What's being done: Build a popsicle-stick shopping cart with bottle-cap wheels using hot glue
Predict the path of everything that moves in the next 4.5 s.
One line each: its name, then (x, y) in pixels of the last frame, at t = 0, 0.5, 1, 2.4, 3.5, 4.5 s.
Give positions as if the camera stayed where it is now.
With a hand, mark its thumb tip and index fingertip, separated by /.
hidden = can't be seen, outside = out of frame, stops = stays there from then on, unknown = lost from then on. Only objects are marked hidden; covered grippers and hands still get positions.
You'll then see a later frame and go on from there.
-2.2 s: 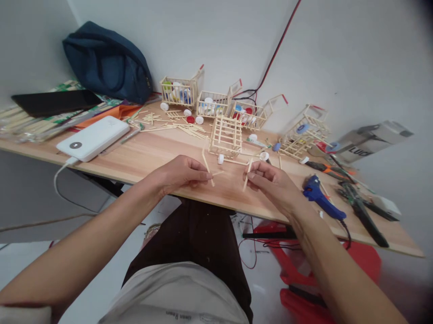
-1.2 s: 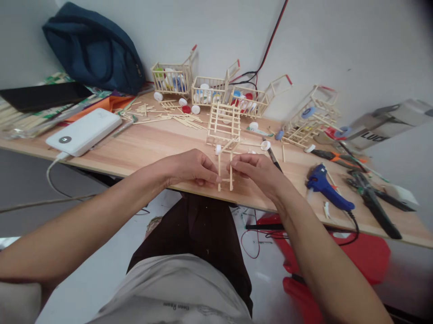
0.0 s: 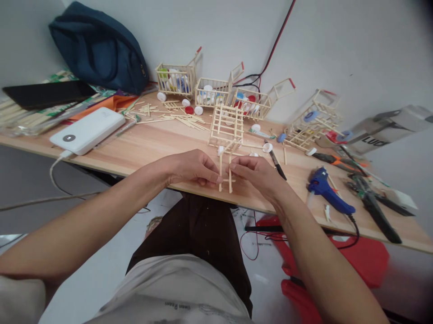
right hand: (229, 168)/(231, 174) (228, 166)/(231, 175) (228, 167)/(232, 176) (230, 162)/(226, 173) (227, 186)/(225, 176) (228, 183)/(229, 182)

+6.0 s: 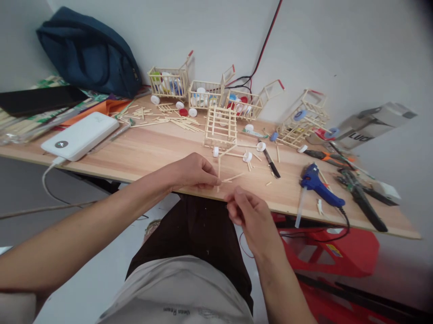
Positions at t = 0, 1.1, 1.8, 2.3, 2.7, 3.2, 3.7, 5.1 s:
bent wooden stick: (232, 178) (229, 179) (225, 184) (224, 184) (222, 183) (220, 181) (219, 181) (217, 178)
left hand: (221, 184)/(214, 187) (216, 187)/(211, 190) (212, 186)/(208, 187) (210, 185)/(207, 187) (209, 184)/(207, 187) (212, 184)/(203, 185) (210, 176)/(200, 183) (193, 188)/(209, 185)
right hand: (232, 189)/(225, 202) (233, 179)/(227, 178) (235, 180)/(229, 180) (233, 174)/(225, 177) (232, 172)/(224, 174) (229, 173)/(221, 173) stops

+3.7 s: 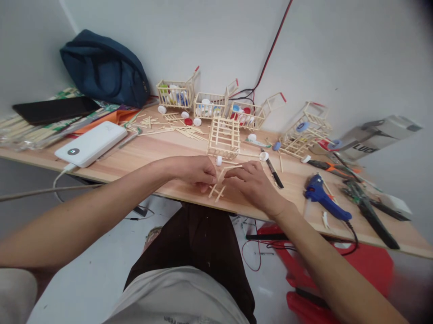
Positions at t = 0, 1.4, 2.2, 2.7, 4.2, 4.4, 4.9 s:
left hand: (214, 185)/(204, 192) (197, 197)/(213, 195) (203, 193)/(215, 193) (202, 193)/(213, 194) (206, 198)/(214, 200) stops
right hand: (231, 182)/(225, 183) (229, 182)/(223, 181) (226, 179)/(221, 179) (230, 174)/(220, 170) (219, 197)/(223, 200) (220, 197)/(224, 202) (226, 197)/(227, 201)

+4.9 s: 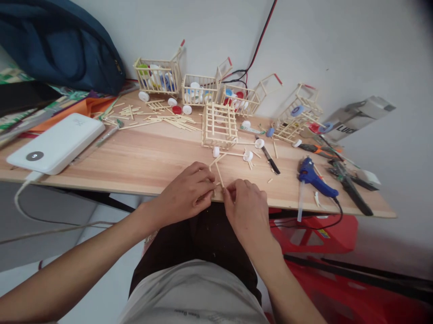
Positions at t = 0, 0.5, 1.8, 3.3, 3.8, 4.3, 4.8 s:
bent wooden stick with crossbar: (211, 172) (212, 172) (216, 184) (215, 183) (216, 180) (225, 182) (234, 178)
bent wooden stick: (220, 176) (221, 176) (223, 182) (220, 180) (220, 178) (228, 174) (238, 170)
left hand: (211, 193)/(217, 195) (212, 192)/(220, 191) (221, 182)/(221, 184) (216, 187)/(218, 185) (216, 189)/(219, 187) (220, 188)/(229, 186) (230, 183)/(239, 183)
right hand: (227, 190)/(228, 193) (230, 190)/(230, 192) (230, 191)/(231, 196) (228, 190)/(229, 194) (228, 190)/(230, 195) (234, 188)/(232, 182) (245, 184)/(241, 180)

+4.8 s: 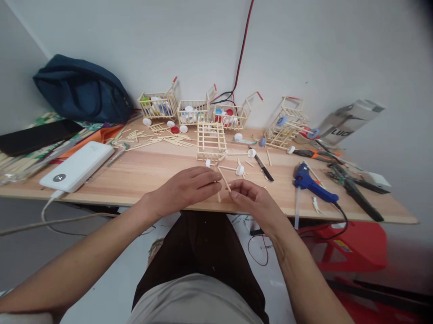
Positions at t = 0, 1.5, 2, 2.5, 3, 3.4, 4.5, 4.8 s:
bent wooden stick with crossbar: (218, 187) (212, 170) (212, 170) (217, 181) (218, 184) (217, 185) (213, 184) (211, 184)
bent wooden stick: (225, 180) (223, 170) (222, 172) (225, 182) (225, 184) (226, 185) (223, 184) (222, 185)
left hand: (214, 192)/(223, 191) (219, 172)/(212, 172) (220, 173)/(211, 173) (225, 183)/(219, 182) (225, 186)/(221, 185) (224, 188)/(220, 187) (218, 186)/(214, 185) (218, 187)/(214, 185)
right hand: (230, 192)/(229, 189) (227, 184)/(229, 187) (230, 177)/(228, 174) (223, 180)/(227, 182) (224, 179)/(227, 184) (224, 179)/(227, 185) (221, 180)/(226, 185) (220, 180)/(225, 185)

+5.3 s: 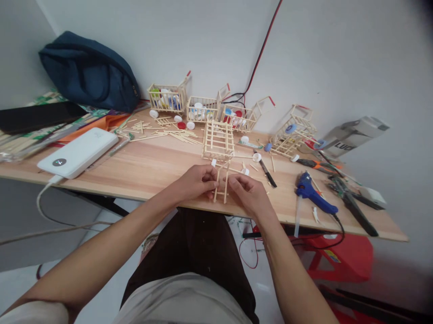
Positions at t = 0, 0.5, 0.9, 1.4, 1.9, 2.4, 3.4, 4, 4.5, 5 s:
bent wooden stick with crossbar: (217, 183) (219, 181) (219, 182) (218, 182) (216, 183) (216, 184) (207, 179) (210, 172) (216, 173) (216, 175)
bent wooden stick: (226, 184) (228, 184) (228, 184) (227, 184) (226, 185) (225, 186) (216, 179) (220, 175) (225, 173) (226, 175)
left hand: (223, 186)/(219, 184) (224, 184)/(221, 183) (225, 186)/(220, 183) (223, 186)/(219, 183) (223, 186)/(218, 184) (223, 186)/(219, 185) (213, 183)/(205, 180) (216, 176)/(208, 175) (221, 176)/(212, 174) (223, 176)/(213, 176)
right hand: (229, 179)/(227, 184) (227, 181)/(230, 186) (227, 181)/(230, 186) (227, 182)/(228, 187) (225, 182)/(227, 187) (225, 182)/(228, 188) (242, 172)/(240, 166) (223, 192)/(220, 192) (226, 188)/(224, 191) (226, 189)/(227, 196)

